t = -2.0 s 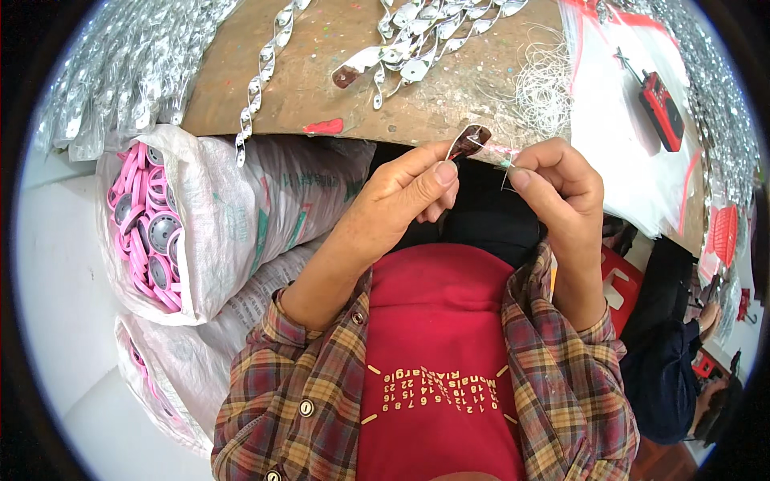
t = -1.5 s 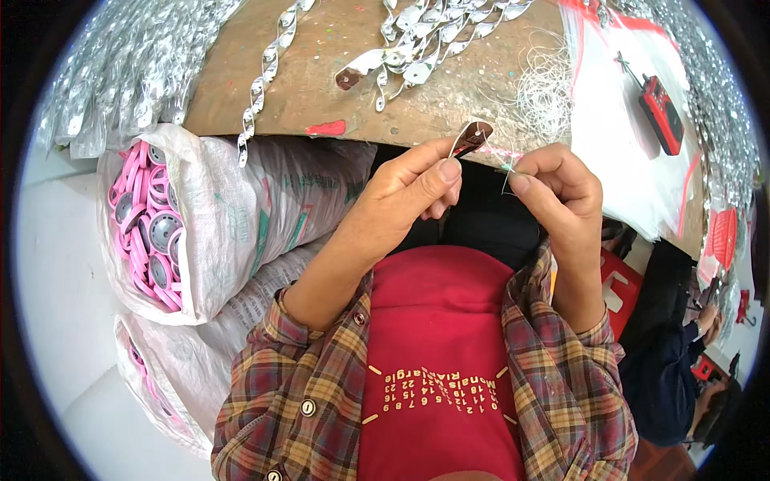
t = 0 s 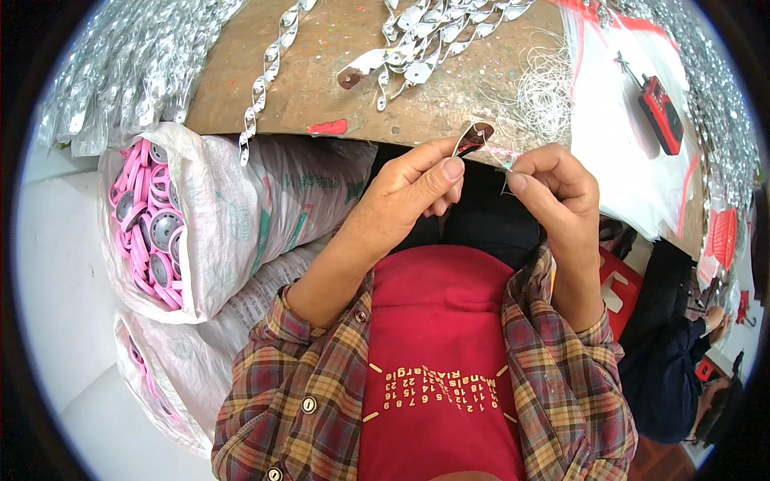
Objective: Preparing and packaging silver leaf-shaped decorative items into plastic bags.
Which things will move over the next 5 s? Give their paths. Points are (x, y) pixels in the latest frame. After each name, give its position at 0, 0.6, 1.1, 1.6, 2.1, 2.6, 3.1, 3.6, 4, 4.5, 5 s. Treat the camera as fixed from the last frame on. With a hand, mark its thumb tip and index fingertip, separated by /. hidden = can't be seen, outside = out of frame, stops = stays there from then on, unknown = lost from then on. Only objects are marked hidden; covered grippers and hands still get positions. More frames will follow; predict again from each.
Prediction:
silver leaf-shaped piece: (474, 138) (474, 143) (480, 174) (476, 169) (492, 173) (429, 188) (412, 214) (411, 203) hidden hidden hidden
short white string: (505, 177) (502, 177) (496, 171) (496, 171) (504, 156) (480, 174) (463, 186) (457, 194) (455, 191) (457, 186) (456, 181)
left hand: (456, 159)/(471, 146) (460, 166)/(474, 157) (477, 193)/(488, 160) (475, 159)/(486, 159) (502, 176)/(511, 141) (427, 209)/(450, 173) (410, 229)/(424, 197) (444, 202)/(448, 200) (441, 200)/(439, 193) (440, 197)/(438, 191) (440, 185)/(448, 178)

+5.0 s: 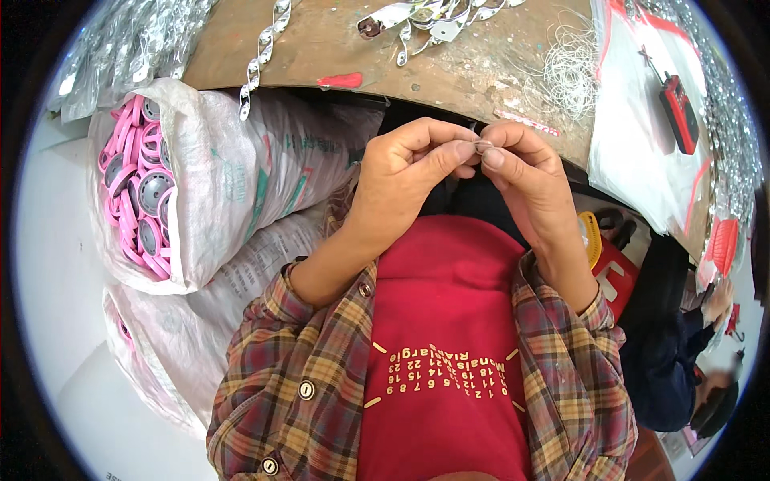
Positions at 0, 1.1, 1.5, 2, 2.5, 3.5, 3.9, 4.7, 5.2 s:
silver leaf-shaped piece: hidden hidden hidden hidden (441, 187) hidden hidden (389, 78) outside
short white string: (480, 144) (470, 148) (476, 146) (474, 145) (471, 141) (490, 143) (484, 147) outside outside
left hand: (464, 148)/(471, 141) (465, 158)/(464, 153) (464, 151)/(466, 147) (466, 155)/(467, 152) (460, 141)/(467, 145) (468, 154)/(472, 150) (470, 150)/(471, 147) (396, 89)/(401, 69) outside
right hand: (488, 155)/(485, 145) (486, 151)/(483, 143) (489, 157)/(489, 150) (488, 150)/(486, 144) (487, 145)/(486, 136) (510, 138)/(511, 135) (518, 119)/(505, 121) (625, 60)/(610, 37) (527, 114)/(519, 100)

